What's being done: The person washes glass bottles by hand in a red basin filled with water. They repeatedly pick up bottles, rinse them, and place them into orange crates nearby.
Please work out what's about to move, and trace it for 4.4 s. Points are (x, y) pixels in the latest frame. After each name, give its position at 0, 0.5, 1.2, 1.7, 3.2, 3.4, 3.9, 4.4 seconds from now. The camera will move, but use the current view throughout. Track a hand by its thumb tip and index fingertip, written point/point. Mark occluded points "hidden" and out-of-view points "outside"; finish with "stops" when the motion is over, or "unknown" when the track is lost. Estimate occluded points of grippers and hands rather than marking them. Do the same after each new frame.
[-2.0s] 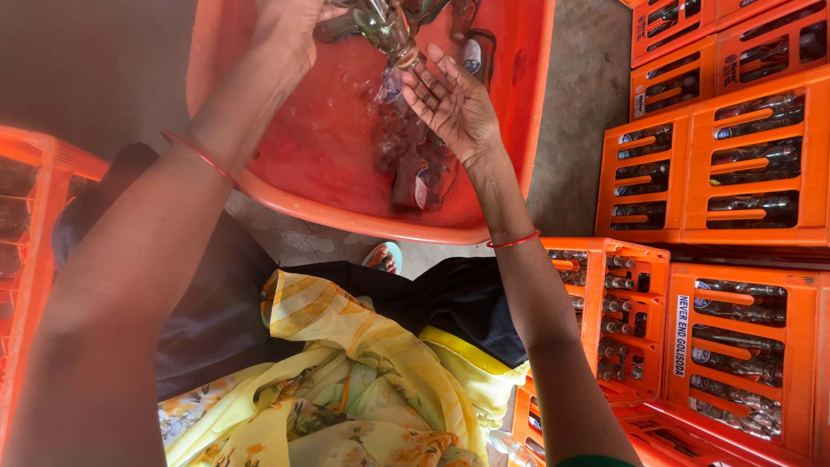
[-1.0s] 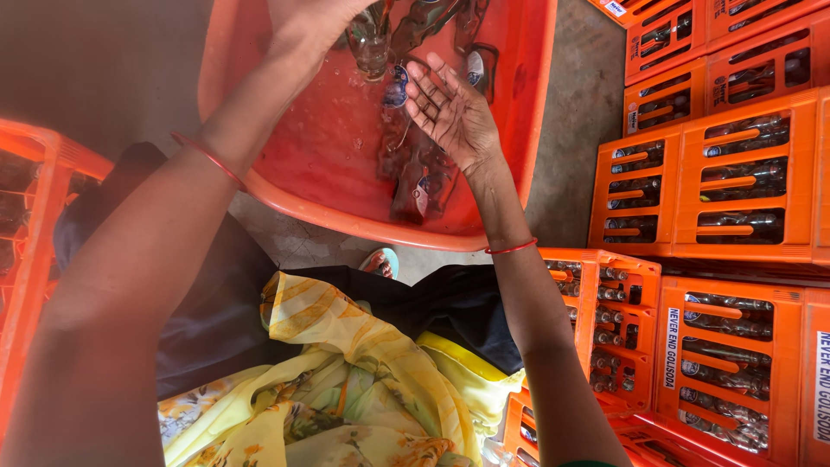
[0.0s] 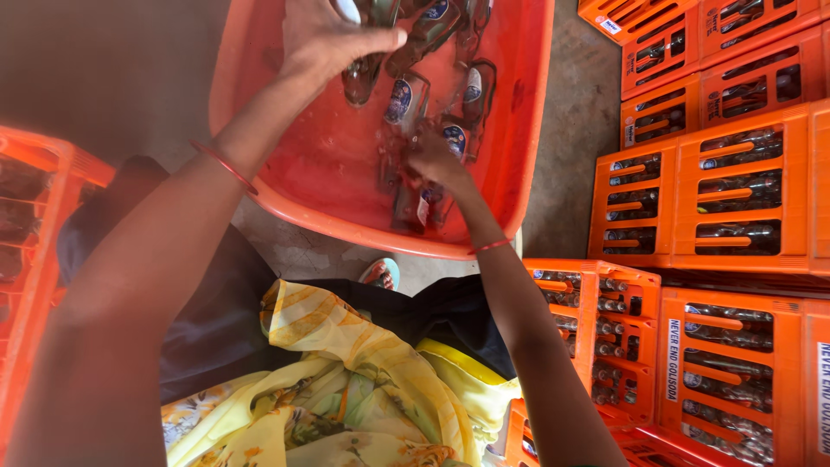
clear glass soda bottle with blue label: (367, 39) (375, 49) (376, 26) (395, 30) hidden outside outside hidden
clear glass soda bottle with blue label: (399, 119) (399, 119) (399, 119) (399, 119) (399, 119) (399, 119) (415, 107) (403, 107)
left hand: (395, 41)/(352, 18) (392, 87)/(377, 25) (393, 52)/(367, 37) outside/(379, 3) unknown
right hand: (402, 143)/(397, 142) (423, 94)/(411, 83) (422, 126)/(420, 109) (432, 92)/(445, 43) (401, 171)/(382, 151) (401, 164)/(387, 145) (396, 120)/(410, 75) (381, 100)/(405, 81)

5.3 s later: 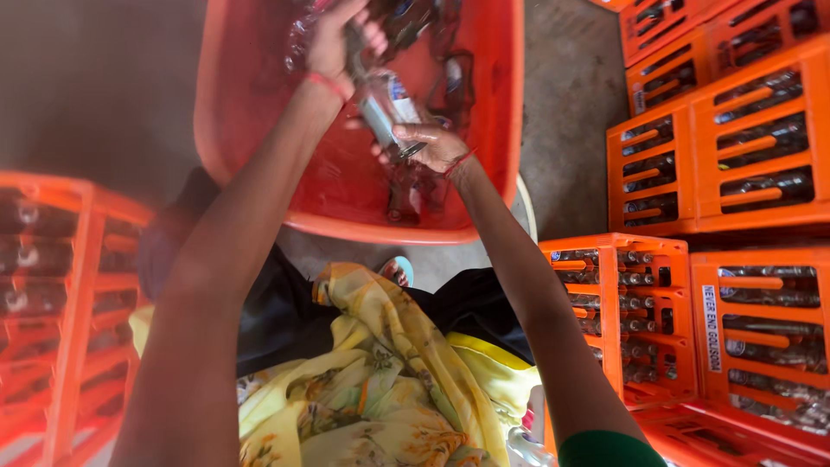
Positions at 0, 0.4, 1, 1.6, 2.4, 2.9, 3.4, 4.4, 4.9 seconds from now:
clear glass soda bottle with blue label: (385, 106) (374, 125) (374, 161) (365, 167) (373, 159) (368, 160) (365, 154) (372, 139) (372, 135)
left hand: (349, 2)/(351, 14) (362, 55)/(317, 42) (364, 122)/(361, 116) (317, 131)/(309, 106) (367, 107)/(364, 90) (357, 121)/(347, 114) (352, 101)/(341, 103) (344, 113)/(338, 65) (328, 109)/(323, 93)
right hand: (400, 125)/(381, 97) (369, 146)/(387, 95) (368, 147)/(370, 138) (361, 146)/(382, 120) (359, 154)/(367, 123) (357, 168)/(363, 123) (356, 160)/(361, 108) (375, 146)/(359, 100) (375, 144)/(361, 98)

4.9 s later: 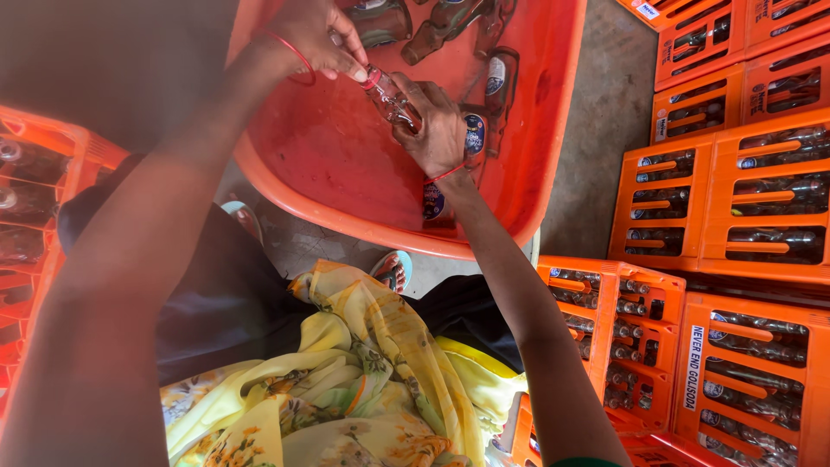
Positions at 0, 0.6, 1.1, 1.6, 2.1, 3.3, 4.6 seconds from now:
clear glass soda bottle with blue label: (401, 113) (405, 120) (401, 114) (392, 125) (390, 132) (393, 127) (394, 123)
left hand: (359, 76)/(356, 58) (381, 82)/(380, 63) (372, 46)/(384, 29) (389, 85)/(418, 14) (409, 6)/(404, 2) (346, 81)/(346, 70) (342, 108)/(336, 74)
right hand: (402, 122)/(397, 71) (392, 126)/(404, 68) (392, 125)/(403, 65) (387, 134)/(384, 77) (376, 135)/(381, 75) (378, 139)/(386, 108) (384, 132)/(400, 106)

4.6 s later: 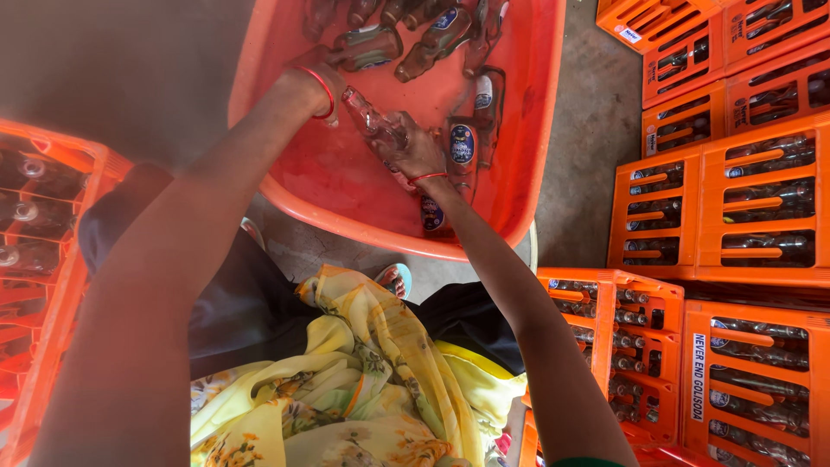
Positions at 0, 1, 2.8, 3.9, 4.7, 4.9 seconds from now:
clear glass soda bottle with blue label: (384, 137) (380, 151) (482, 100) (488, 165) (474, 68) (480, 66)
left hand: (334, 125)/(329, 94) (316, 111)/(327, 72) (351, 65)/(366, 21) (445, 89)/(445, 107) (419, 12)/(419, 7) (428, 14)/(434, 15)
right hand: (375, 146)/(389, 122) (372, 159)/(382, 142) (510, 58)/(507, 52) (475, 130)/(459, 113) (554, 90)/(520, 76) (535, 88)/(513, 81)

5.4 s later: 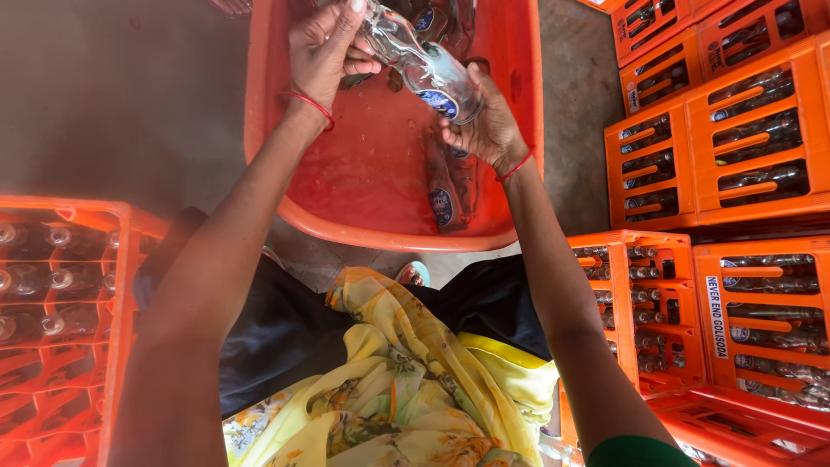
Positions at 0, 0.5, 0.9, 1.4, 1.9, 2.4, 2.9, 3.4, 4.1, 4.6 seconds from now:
clear glass soda bottle with blue label: (421, 65) (432, 63) (439, 67) (446, 68) (450, 69) (451, 69) (455, 68) (452, 72) (458, 73) (462, 63)
left hand: (353, 3)/(370, 18) (357, 18)/(368, 39) (364, 30)/(375, 52) (367, 36)/(379, 52) (371, 41)/(381, 62) (374, 41)/(381, 62) (375, 46)/(381, 65) (378, 58)/(356, 56) (386, 66)/(371, 67) (386, 48)/(396, 69)
right hand: (477, 66)/(444, 71) (497, 55)/(467, 63) (505, 54)/(485, 73) (507, 55)/(495, 75) (511, 55)/(500, 72) (508, 58)/(504, 70) (505, 58)/(510, 63) (495, 69)/(511, 61) (500, 69)/(518, 56) (479, 71)/(514, 28)

